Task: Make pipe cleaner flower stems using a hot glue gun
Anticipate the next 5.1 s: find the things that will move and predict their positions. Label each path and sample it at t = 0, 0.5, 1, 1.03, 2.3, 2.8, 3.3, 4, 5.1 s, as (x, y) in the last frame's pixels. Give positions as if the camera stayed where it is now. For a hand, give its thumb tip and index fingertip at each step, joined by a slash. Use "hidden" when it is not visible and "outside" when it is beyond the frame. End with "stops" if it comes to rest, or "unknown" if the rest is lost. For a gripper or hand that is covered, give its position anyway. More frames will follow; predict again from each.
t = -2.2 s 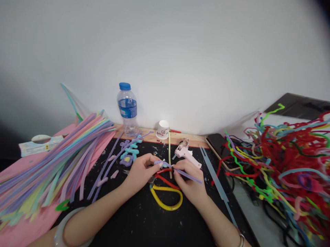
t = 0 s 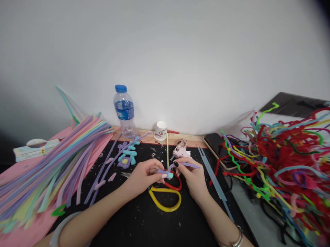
purple pipe cleaner piece with light blue tip: (171, 169) (170, 169) (169, 169) (170, 169) (157, 148) (157, 149) (157, 149) (155, 145) (170, 167)
pale pink hot glue gun: (181, 152) (181, 152) (181, 152) (181, 152) (189, 155) (179, 164) (179, 163) (179, 163) (180, 154)
left hand: (168, 175)/(164, 172) (165, 174)/(161, 172) (166, 177)/(161, 178) (166, 177)/(161, 177) (156, 158)/(153, 159) (157, 158)/(153, 160) (156, 158)/(153, 159) (154, 155)/(151, 157) (163, 169)/(160, 171)
right hand: (176, 163)/(175, 162) (173, 165)/(172, 166) (175, 163)/(173, 165) (175, 163)/(174, 164) (184, 159)/(181, 156) (176, 169)/(173, 168) (176, 169)/(174, 169) (175, 168)/(173, 168) (179, 167)/(176, 167)

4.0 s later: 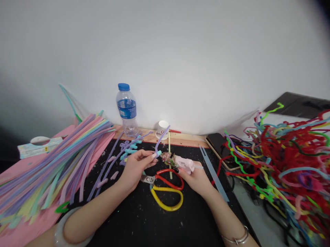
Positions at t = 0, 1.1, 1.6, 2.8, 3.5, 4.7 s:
purple pipe cleaner piece with light blue tip: (158, 145) (172, 166) (167, 163) (167, 167) (164, 161) (164, 162)
pale pink hot glue gun: (181, 163) (183, 153) stops
left hand: (156, 155)/(154, 156) (166, 168)/(163, 170) (161, 159)/(158, 160) (163, 167)/(160, 166) (159, 164)/(160, 160) (160, 164)/(165, 160)
right hand: (178, 168)/(176, 168) (181, 167)/(179, 167) (176, 170)/(173, 173) (175, 167)/(171, 169) (175, 167)/(171, 169) (174, 169)/(166, 169)

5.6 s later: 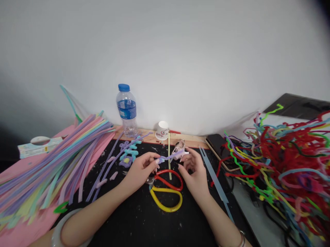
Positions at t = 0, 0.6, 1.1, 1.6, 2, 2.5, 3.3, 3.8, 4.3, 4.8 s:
purple pipe cleaner piece with light blue tip: (169, 158) (160, 148) (160, 148) (161, 151) (160, 150) (159, 147) (169, 166) (165, 162) (167, 167) (167, 165)
pale pink hot glue gun: (180, 151) (191, 147) (181, 164) (181, 163) (181, 163) (180, 162) (180, 154) stops
left hand: (160, 161)/(161, 159) (156, 154)/(156, 153) (156, 155)/(156, 154) (157, 156)/(157, 155) (156, 155)/(156, 154) (155, 153)/(155, 153) (163, 167)/(165, 165) (162, 161)/(163, 160) (163, 166)/(164, 167) (165, 166)/(166, 163)
right hand: (180, 164)/(185, 149) (191, 156)/(188, 152) (178, 169)/(174, 164) (177, 168)/(173, 165) (178, 168)/(178, 172) (178, 167)/(180, 173) (177, 167)/(175, 169) (175, 167)/(173, 169) stops

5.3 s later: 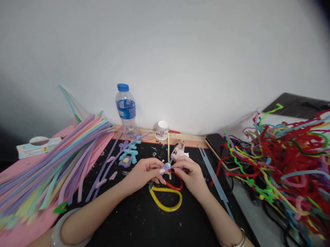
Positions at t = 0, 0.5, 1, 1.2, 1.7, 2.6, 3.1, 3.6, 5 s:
left hand: (167, 170)/(167, 170) (167, 170)/(165, 173) (168, 172)/(165, 174) (167, 170)/(165, 174) (166, 170)/(165, 176) (161, 169)/(163, 164) (160, 169)/(163, 166) (162, 168)/(164, 164) (165, 166)/(165, 164)

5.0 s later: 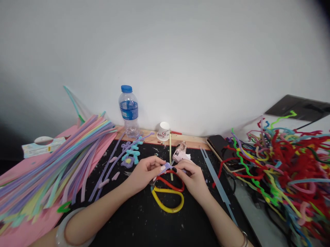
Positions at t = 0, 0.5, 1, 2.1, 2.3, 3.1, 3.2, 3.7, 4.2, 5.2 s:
purple pipe cleaner piece with light blue tip: (168, 166) (168, 166) (168, 166) (168, 166) (168, 166) (168, 167) (169, 167) (173, 176) (165, 155) (161, 151)
pale pink hot glue gun: (182, 154) (182, 154) (182, 154) (182, 154) (182, 154) (182, 154) (182, 154) (182, 154) (182, 154) (187, 163)
left hand: (167, 167)/(167, 165) (167, 167)/(167, 166) (167, 168)/(167, 166) (166, 167)/(167, 166) (166, 167)/(167, 166) (167, 170)/(168, 167) (166, 170)/(168, 167) (168, 180)/(173, 181) (165, 164)/(164, 163) (160, 160)/(159, 157)
right hand: (176, 168)/(172, 172) (176, 167)/(173, 171) (178, 167)/(174, 168) (177, 168)/(173, 170) (176, 169)/(173, 171) (178, 169)/(174, 170) (177, 168)/(175, 171) (179, 168)/(180, 176) (187, 160)/(189, 150) (182, 168)/(178, 164)

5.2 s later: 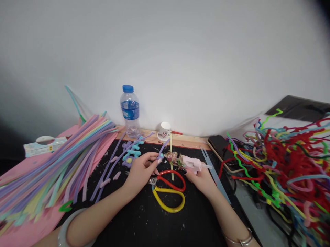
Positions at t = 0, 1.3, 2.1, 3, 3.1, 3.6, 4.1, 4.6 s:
purple pipe cleaner piece with light blue tip: (162, 151) (163, 152) (162, 151) (168, 157) (171, 161) (171, 168) (168, 164) (168, 165)
pale pink hot glue gun: (188, 163) (187, 163) (187, 163) (184, 156) stops
left hand: (161, 159)/(160, 157) (160, 161)/(160, 158) (160, 159)/(160, 157) (164, 166)/(165, 164) (165, 168)/(168, 166) (167, 171)/(170, 167) (165, 166)/(166, 164) (166, 165)/(167, 164)
right hand: (183, 168)/(178, 164) (183, 168)/(177, 166) (182, 168)/(177, 167) (186, 162)/(187, 150) (184, 165)/(184, 151) (182, 168)/(179, 172) (179, 170)/(173, 172) (178, 169)/(173, 173)

